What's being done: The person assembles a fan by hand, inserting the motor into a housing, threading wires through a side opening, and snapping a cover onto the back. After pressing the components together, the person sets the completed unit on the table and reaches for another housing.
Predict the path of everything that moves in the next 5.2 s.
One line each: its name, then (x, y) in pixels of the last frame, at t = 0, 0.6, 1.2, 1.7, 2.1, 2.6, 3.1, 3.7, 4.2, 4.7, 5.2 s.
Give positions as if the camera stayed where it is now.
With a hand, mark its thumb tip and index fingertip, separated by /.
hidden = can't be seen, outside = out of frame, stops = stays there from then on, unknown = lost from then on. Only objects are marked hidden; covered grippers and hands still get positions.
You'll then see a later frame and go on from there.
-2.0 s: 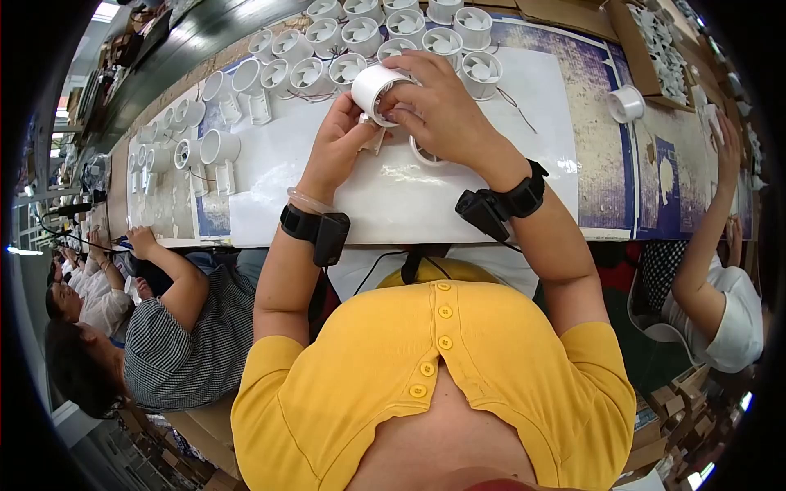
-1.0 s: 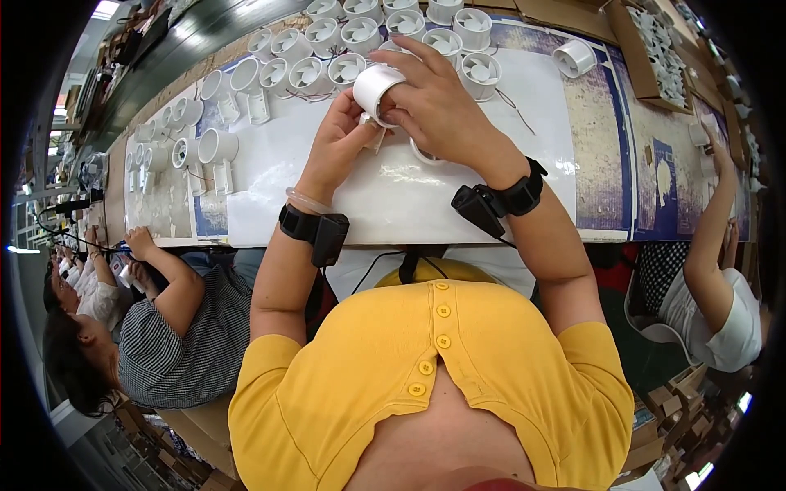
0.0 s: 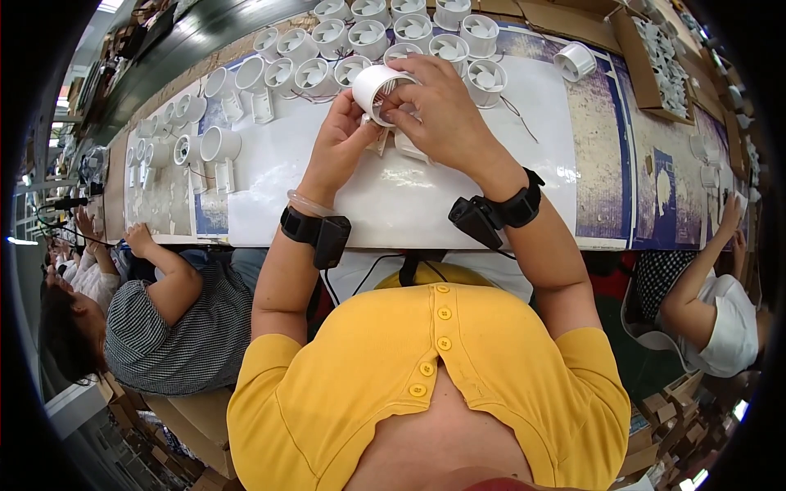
white fan housing with handle: (378, 95) (383, 97) (393, 104) (381, 96) (380, 94) (377, 93) (381, 97) stops
right hand: (394, 113)/(394, 105) (403, 119)/(399, 110) (407, 122)/(405, 117) (391, 118)/(389, 109) (398, 118)/(394, 110) (382, 117)/(381, 110) (389, 118)/(388, 107) (403, 110)/(393, 105) (401, 113)/(401, 107) (390, 107)/(392, 100) (389, 115)/(388, 108)

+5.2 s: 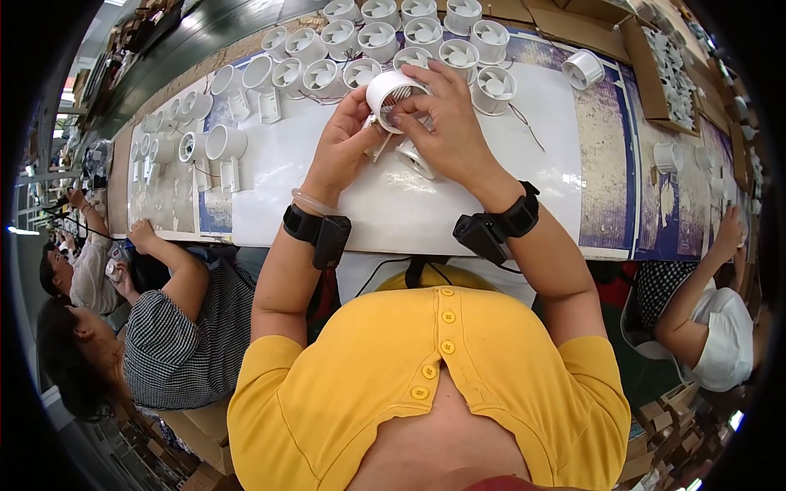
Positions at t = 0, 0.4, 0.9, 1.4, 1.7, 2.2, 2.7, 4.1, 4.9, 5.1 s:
white fan housing with handle: (392, 101) (394, 102) (393, 100) (392, 100) (393, 100) (391, 100) (390, 103) (393, 117) (415, 144) (412, 142)
white fan motor insert with wires: (418, 156) (418, 156) (420, 148) (419, 148) (419, 147) (418, 145) (419, 146) (445, 130) (427, 124) (420, 127)
left hand: (381, 124)/(378, 86) (382, 125)/(379, 86) (380, 124)/(384, 86) (385, 124)/(384, 87) (385, 123)/(384, 88) (383, 122)/(384, 87) (385, 123)/(387, 87) (394, 140)/(383, 105) (405, 169)/(391, 151) (408, 165)/(395, 154)
right hand: (397, 119)/(396, 112) (395, 121)/(397, 114) (413, 125)/(399, 113) (411, 131)/(397, 118) (408, 132)/(398, 118) (410, 128)/(401, 116) (406, 132)/(399, 121) (444, 122)/(429, 100) (417, 105)/(411, 93) (412, 113)/(403, 92)

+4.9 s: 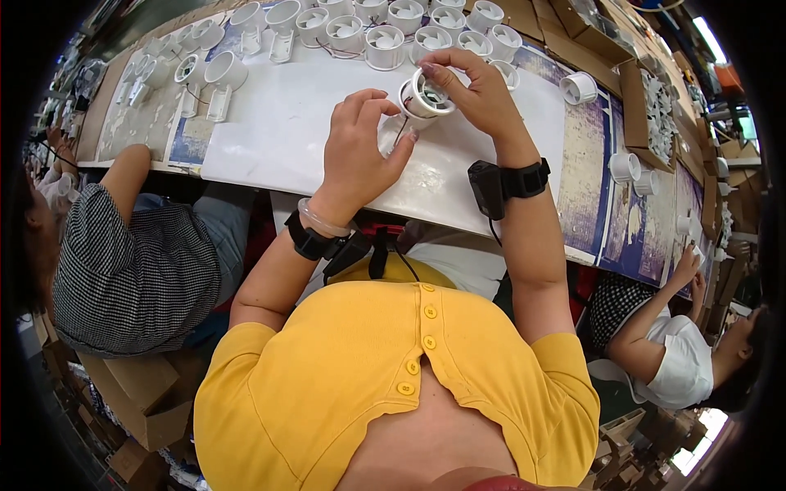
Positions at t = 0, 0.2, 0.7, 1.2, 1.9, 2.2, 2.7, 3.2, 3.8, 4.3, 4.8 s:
white fan housing with handle: (418, 106) (414, 106) (416, 101) (415, 109) (413, 112) (425, 95) (434, 77) (424, 86) (408, 60) (409, 66) (444, 89)
white fan motor insert with wires: (432, 92) (427, 91) (428, 89) (417, 97) (417, 103) (435, 81) (441, 58) (426, 51) (409, 43) (411, 47) hidden
left hand: (401, 128)/(393, 106) (403, 127)/(394, 114) (397, 119)/(396, 117) (392, 138)/(397, 131) (380, 154)/(394, 144) (389, 91)/(394, 68) (410, 40)/(443, 59) (406, 41)/(441, 57) (401, 38)/(407, 32) (409, 43)/(402, 31) (439, 99)/(445, 52)
right hand: (430, 71)/(425, 62) (424, 75)/(420, 58) (422, 105)/(408, 67) (418, 104)/(394, 75) (422, 122)/(397, 93) (435, 116)/(411, 69) (444, 51)/(422, 39) (431, 54)/(410, 49) (447, 57)/(437, 58) (430, 79)/(434, 78) (470, 59)/(465, 23)

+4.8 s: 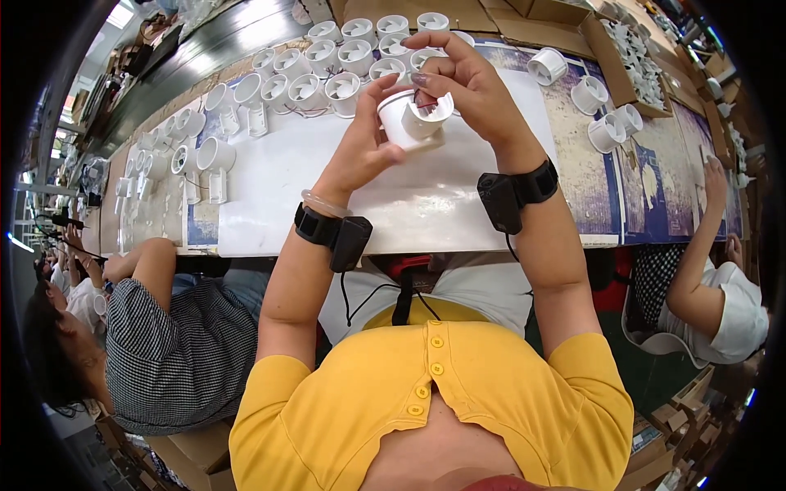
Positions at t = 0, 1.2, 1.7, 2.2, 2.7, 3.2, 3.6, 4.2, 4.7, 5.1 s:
white fan housing with handle: (408, 120) (400, 120) (390, 117) (408, 126) (407, 128) (392, 124) (387, 121) (389, 114) (399, 116) (405, 122)
left hand: (402, 134)/(400, 82) (421, 147)/(403, 96) (409, 135)/(390, 89) (425, 154)/(405, 93) (423, 157)/(403, 96) (408, 147)/(387, 88) (427, 137)/(393, 91) (424, 131)/(381, 82) (429, 138)/(389, 89) (427, 141)/(368, 73)
right hand: (419, 82)/(403, 48) (446, 53)/(425, 47) (416, 83)/(400, 83) (415, 70)/(402, 77) (420, 70)/(402, 72) (406, 86)/(387, 77) (401, 98)/(393, 101) (400, 99)/(385, 91) (409, 79)/(390, 78) (397, 93)/(379, 96)

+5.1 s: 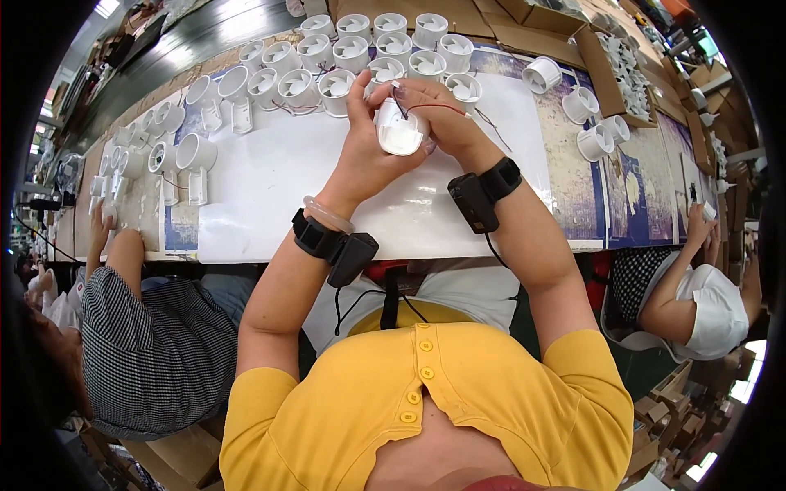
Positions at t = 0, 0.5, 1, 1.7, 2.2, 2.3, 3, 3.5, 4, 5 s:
white fan housing with handle: (400, 125) (401, 132) (402, 134) (401, 135) (395, 119) (380, 109) (391, 109) (396, 103) (408, 101) (382, 92)
left hand: (423, 146)/(365, 72) (425, 147)/(366, 71) (425, 148)/(369, 71) (423, 152)/(374, 69) (422, 136)/(362, 66) (418, 129)/(355, 66) (363, 101)/(375, 78) (332, 82)/(380, 79) (344, 80)/(394, 84) (325, 74)/(362, 61)
right hand: (395, 94)/(375, 96) (395, 93)/(374, 102) (394, 94)/(373, 102) (402, 102)/(378, 106) (400, 78)/(376, 77) (403, 77)/(378, 72) (417, 74)/(397, 75) (443, 69)/(404, 76) (448, 73)/(408, 79) (372, 114)/(389, 46)

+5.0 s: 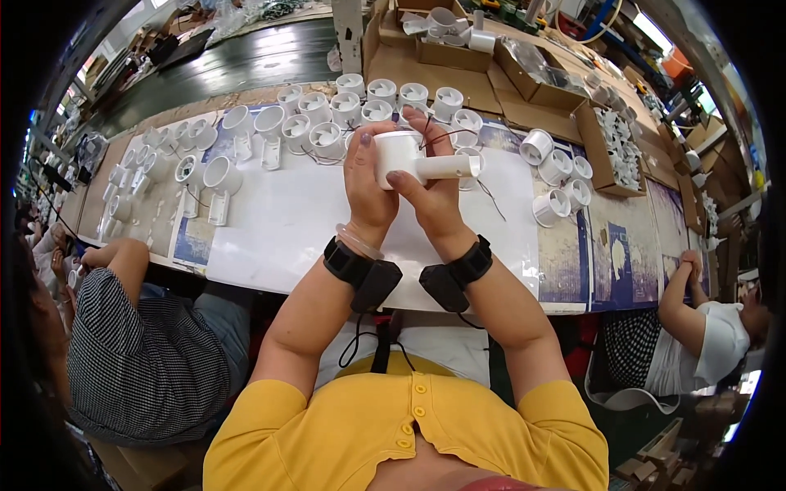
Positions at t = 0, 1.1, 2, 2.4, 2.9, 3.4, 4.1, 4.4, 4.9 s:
white fan housing with handle: (403, 160) (396, 156) (415, 169) (426, 167) (423, 170) (439, 154) (430, 157) (424, 166) (431, 170)
left hand: (357, 135)/(389, 129) (359, 143)/(377, 132) (383, 148)/(398, 139) (386, 146)/(411, 136) (400, 153)/(411, 143) (459, 190)/(425, 128) (389, 141)/(409, 116) (403, 147)/(409, 133) (398, 147)/(413, 137)
right hand: (393, 177)/(414, 119) (467, 137)/(485, 111) (437, 148)/(427, 143) (476, 140)/(437, 140) (467, 145)/(433, 139) (465, 125)/(439, 113) (460, 128)/(430, 119) (453, 136)/(433, 128) (461, 139)/(439, 137)

